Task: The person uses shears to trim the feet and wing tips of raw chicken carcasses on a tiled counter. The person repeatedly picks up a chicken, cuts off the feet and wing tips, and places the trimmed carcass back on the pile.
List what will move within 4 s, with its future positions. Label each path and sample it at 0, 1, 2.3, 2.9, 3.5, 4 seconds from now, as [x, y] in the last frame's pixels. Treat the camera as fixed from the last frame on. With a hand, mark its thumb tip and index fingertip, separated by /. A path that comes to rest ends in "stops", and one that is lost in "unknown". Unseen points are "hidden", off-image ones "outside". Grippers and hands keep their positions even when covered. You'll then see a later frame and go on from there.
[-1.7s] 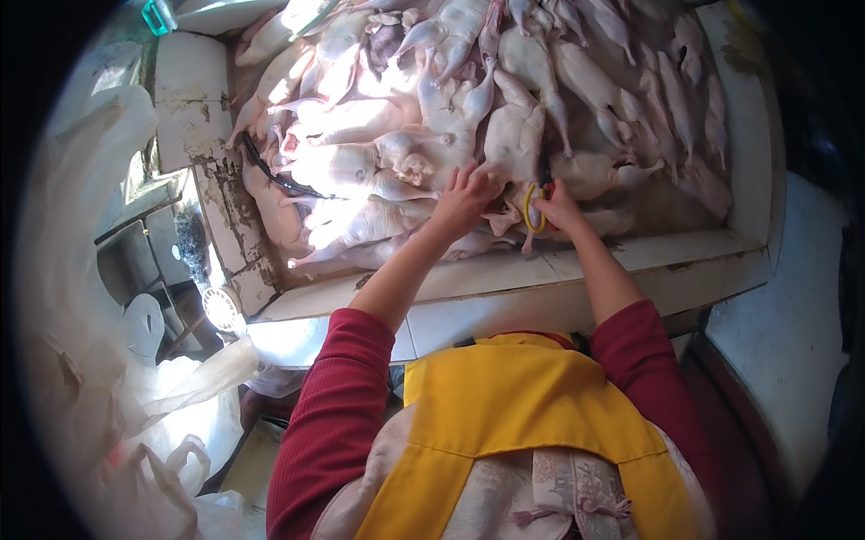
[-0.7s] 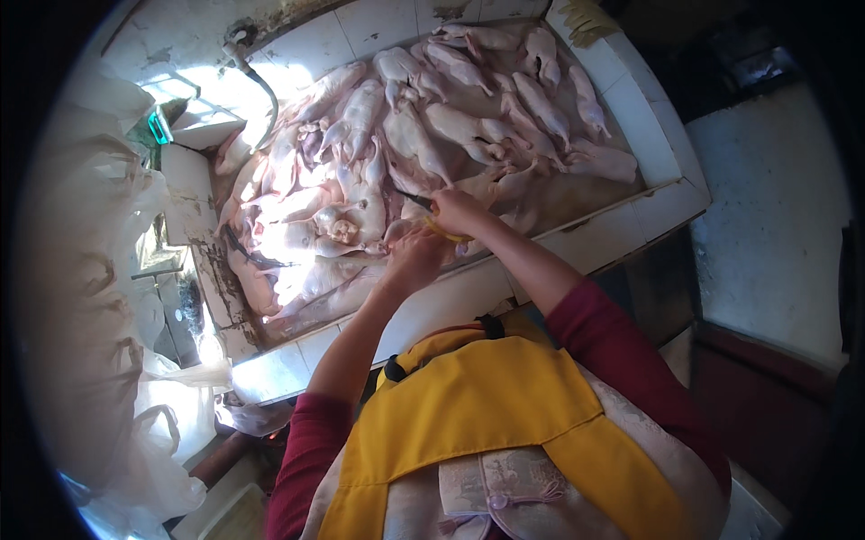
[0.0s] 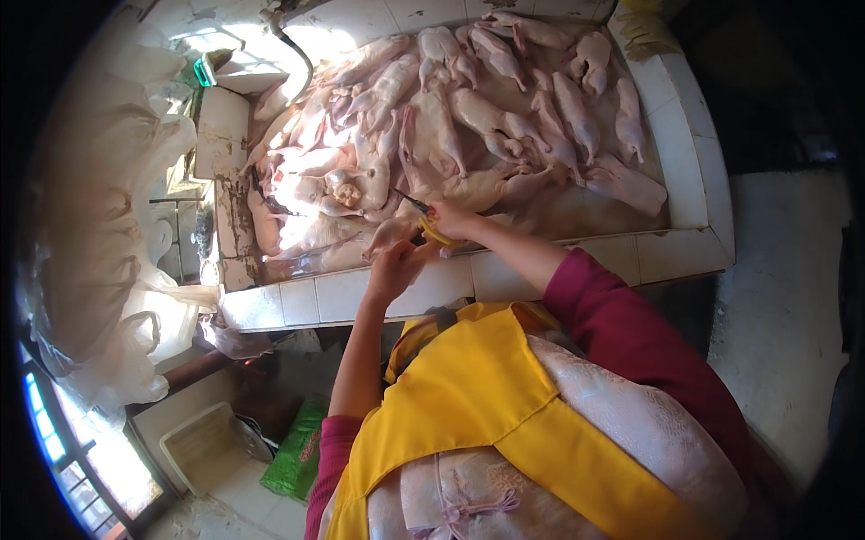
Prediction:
red and yellow handled shears: [427, 219] [428, 224] [416, 252] [409, 240] [406, 197] [480, 196]
plucked poultry carcass: [406, 224] [400, 218] [393, 236] [399, 230] [397, 221] [402, 189]
scrap of poultry fat: hidden hidden [388, 271] [391, 272] [325, 284] hidden
left hand: [420, 262]/[414, 258] [408, 255]/[409, 256] [388, 277]/[387, 268] [392, 280]/[392, 271] [320, 287]/[316, 277] [402, 233]/[379, 225]
right hand: [422, 229]/[428, 219] [434, 227]/[418, 229] [423, 245]/[419, 242] [409, 237]/[400, 235] [404, 201]/[402, 192] [464, 203]/[481, 199]

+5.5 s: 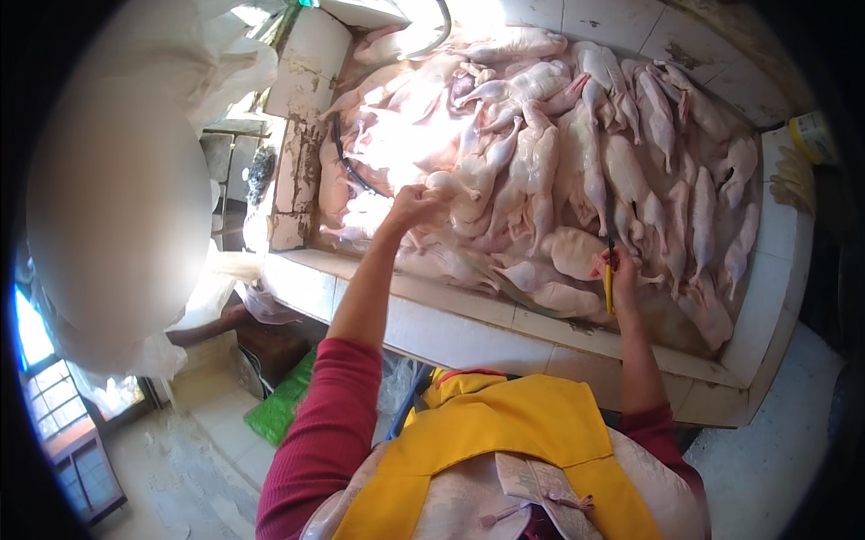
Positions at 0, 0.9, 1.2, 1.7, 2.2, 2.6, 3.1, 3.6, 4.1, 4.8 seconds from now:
red and yellow handled shears: [610, 263] [540, 296] [539, 282] [595, 301] [567, 310] [547, 324] [528, 332] [524, 342] [525, 294] [518, 308]
plucked poultry carcass: [439, 197] [507, 257] [513, 263] [528, 316] [527, 312] [519, 313] [509, 313] [504, 308] [524, 309] [517, 315]
left hand: [442, 205]/[433, 205] [519, 319]/[518, 308] [521, 312]/[523, 300] [523, 356]/[522, 349] [516, 356]/[526, 343] [508, 360]/[516, 346] [498, 352]/[505, 337] [484, 355]/[487, 341] [484, 364]/[489, 357] [473, 359]/[476, 347]
right hand: [591, 255]/[597, 261] [531, 312]/[528, 299] [534, 292]/[529, 280] [582, 306]/[577, 284] [567, 308]/[564, 297] [545, 326]/[549, 313] [520, 346]/[528, 324] [528, 350]/[521, 329] [527, 284]/[524, 279] [510, 319]/[512, 308]

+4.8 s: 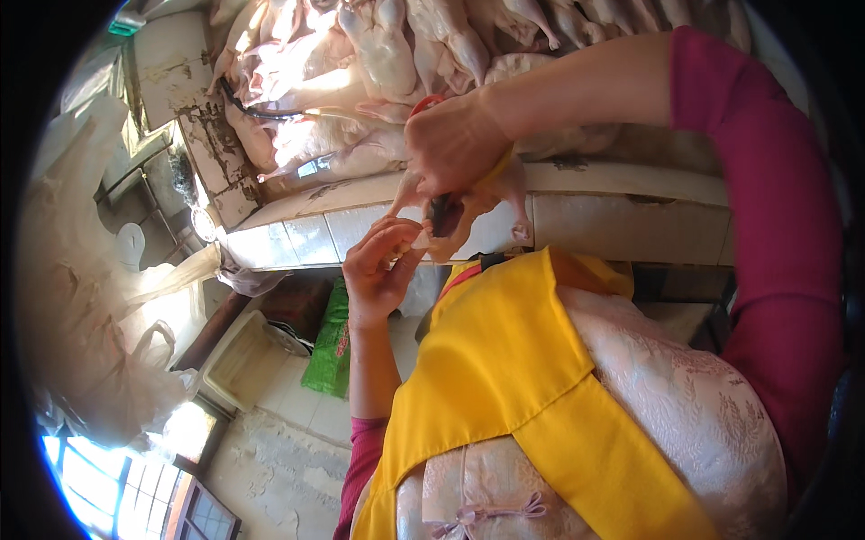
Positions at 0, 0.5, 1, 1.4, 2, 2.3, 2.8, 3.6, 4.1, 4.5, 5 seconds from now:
red and yellow handled shears: [449, 169] [476, 128] [452, 187] [596, 151] [340, 193] [274, 248] [253, 231] stops
plucked poultry carcass: [473, 175] [444, 130] [438, 123] [438, 123] [438, 123] [438, 123] [424, 123] outside [402, 1] [368, 9] [368, 9]
scrap of poultry fat: [422, 243] [410, 228] [334, 210] hidden hidden hidden hidden hidden hidden hidden hidden
left hand: [421, 250]/[415, 236] [404, 242]/[397, 233] [322, 213]/[306, 200] [321, 164]/[289, 137] [334, 162]/[355, 161] [267, 229]/[266, 238] [429, 139]/[428, 117] [468, 56]/[457, 25] [441, 78]/[443, 62] [465, 138]/[467, 130] [438, 146]/[437, 153]
right hand: [452, 185]/[448, 170] [485, 132]/[476, 121] [462, 192]/[463, 167] [581, 151]/[595, 145] [497, 204]/[482, 169] [627, 205]/[634, 185] [472, 135]/[500, 101] [497, 57]/[506, 15] [505, 73]/[509, 21] [550, 101]/[554, 102] [486, 84]/[479, 94]

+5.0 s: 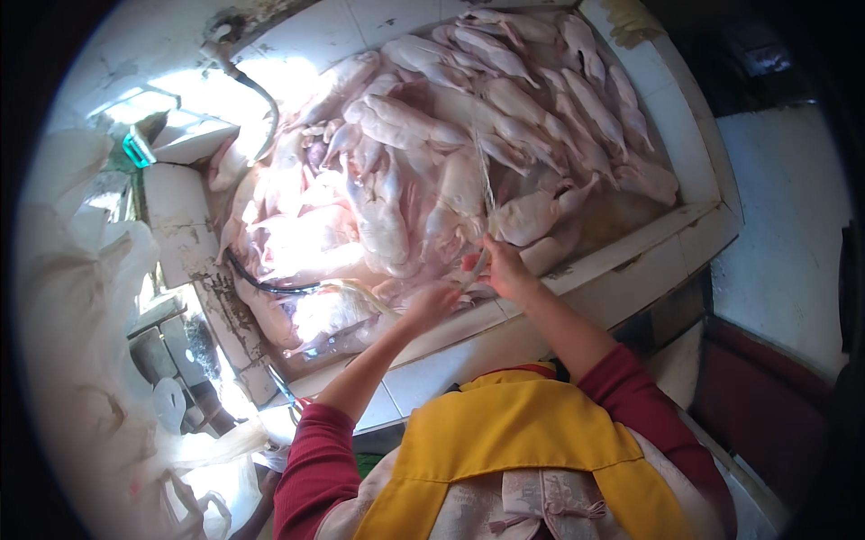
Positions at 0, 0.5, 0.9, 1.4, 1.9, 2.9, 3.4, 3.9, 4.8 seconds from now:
plucked poultry carcass: [401, 124] [401, 124] [409, 129] [380, 117] stops
water hose: [331, 285] [324, 288] [304, 290] [326, 285] [329, 286] [319, 288] [328, 284] [321, 289] [315, 294]
plucked poultry carcass: hidden hidden hidden [437, 181] [455, 159] [421, 204] [453, 215] [433, 204] [433, 201]
left hand: [458, 294]/[455, 302] [450, 200]/[454, 186] [395, 136]/[387, 100] [442, 216]/[431, 229] [450, 197]/[444, 205] [433, 206]/[421, 197] [440, 217]/[431, 199] [428, 184]/[428, 181] [357, 229]/[329, 222]
right hand: [483, 232]/[475, 242] [484, 255]/[480, 271] [513, 271]/[506, 280] [494, 267]/[489, 283] [489, 258]/[484, 275] [480, 260]/[474, 272] [474, 276]/[467, 288] [476, 270]/[471, 284] [431, 283]/[436, 300]

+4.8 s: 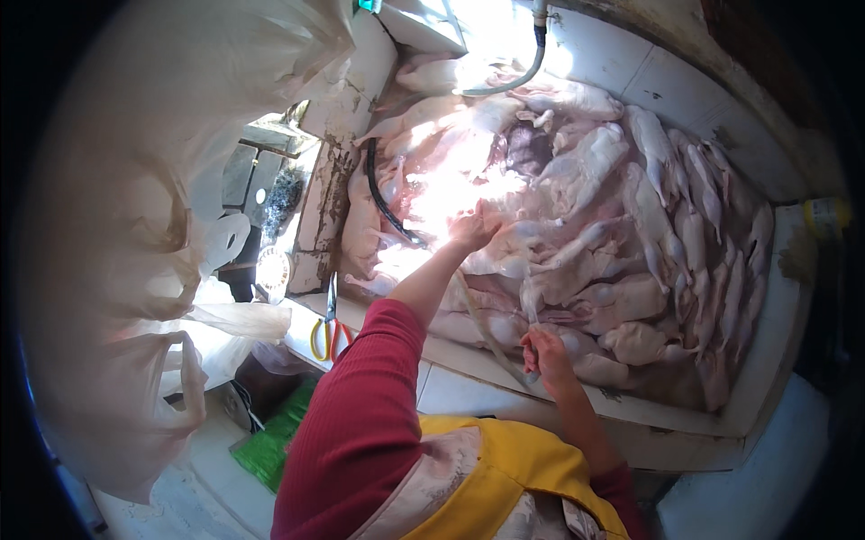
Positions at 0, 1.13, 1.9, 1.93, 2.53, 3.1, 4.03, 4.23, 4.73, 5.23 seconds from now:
water hose: [426, 247] [608, 401] [670, 410] [680, 405] [698, 379] [705, 372] [713, 376] [708, 376] [701, 366] [704, 361]
plucked poultry carcass: [712, 296] [712, 296] [712, 296] [712, 296] [712, 296] [712, 296] [708, 298] [713, 304] [701, 298] [714, 317]
left hand: [498, 226]/[478, 197] [635, 375]/[630, 368] [659, 383]/[652, 376] [662, 384]/[656, 377] [653, 387]/[646, 386] [662, 378]/[653, 381] [664, 378]/[654, 384] [664, 377]/[654, 381] [656, 379]/[645, 386] [668, 337]/[656, 328]
right hand: [532, 327]/[523, 343] [655, 365]/[649, 367] [698, 344]/[700, 330] [697, 346]/[701, 332] [684, 316]/[684, 306] [667, 321]/[663, 326] [715, 329]/[710, 336] [715, 341]/[713, 346] [704, 345]/[703, 353] [725, 357]/[725, 346]

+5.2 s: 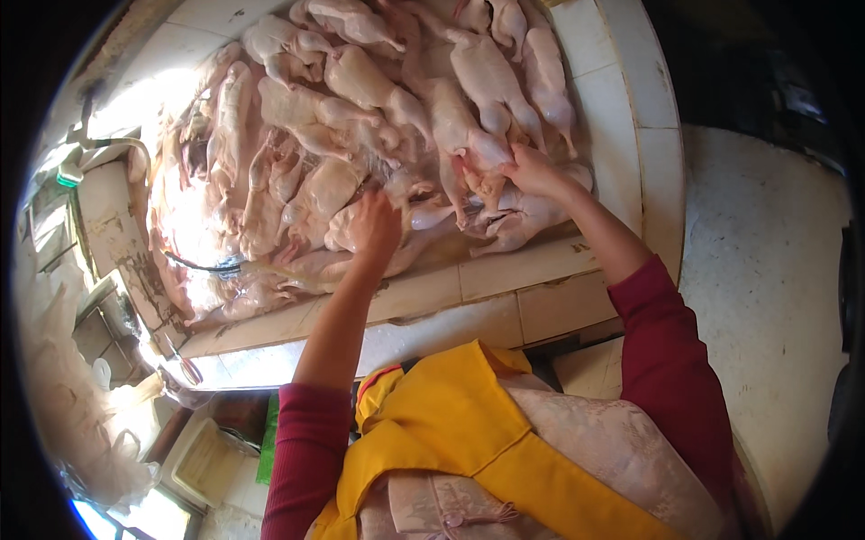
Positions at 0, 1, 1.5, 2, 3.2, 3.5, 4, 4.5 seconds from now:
plucked poultry carcass: [457, 128] [241, 208] [239, 190] stops
plucked poultry carcass: [549, 81] [543, 73] [539, 83] [322, 173] [314, 201] stops
plucked poultry carcass: [488, 78] [488, 78] [488, 78] [488, 78] [507, 118] [509, 100] stops
plucked poultry carcass: [351, 20] [351, 20] [351, 20] [351, 20] [351, 20] [345, 18] [396, 33] [369, 40]
left hand: [400, 195]/[385, 195] [238, 230]/[243, 226] [264, 224]/[253, 212] [324, 208]/[330, 203] [332, 241]/[324, 227] stops
right hand: [489, 170]/[497, 152] [537, 114]/[550, 96] [546, 96]/[549, 101] [340, 243]/[340, 210] [435, 74]/[439, 64] [367, 46]/[387, 29] [433, 73]/[438, 58] [402, 82]/[400, 63]

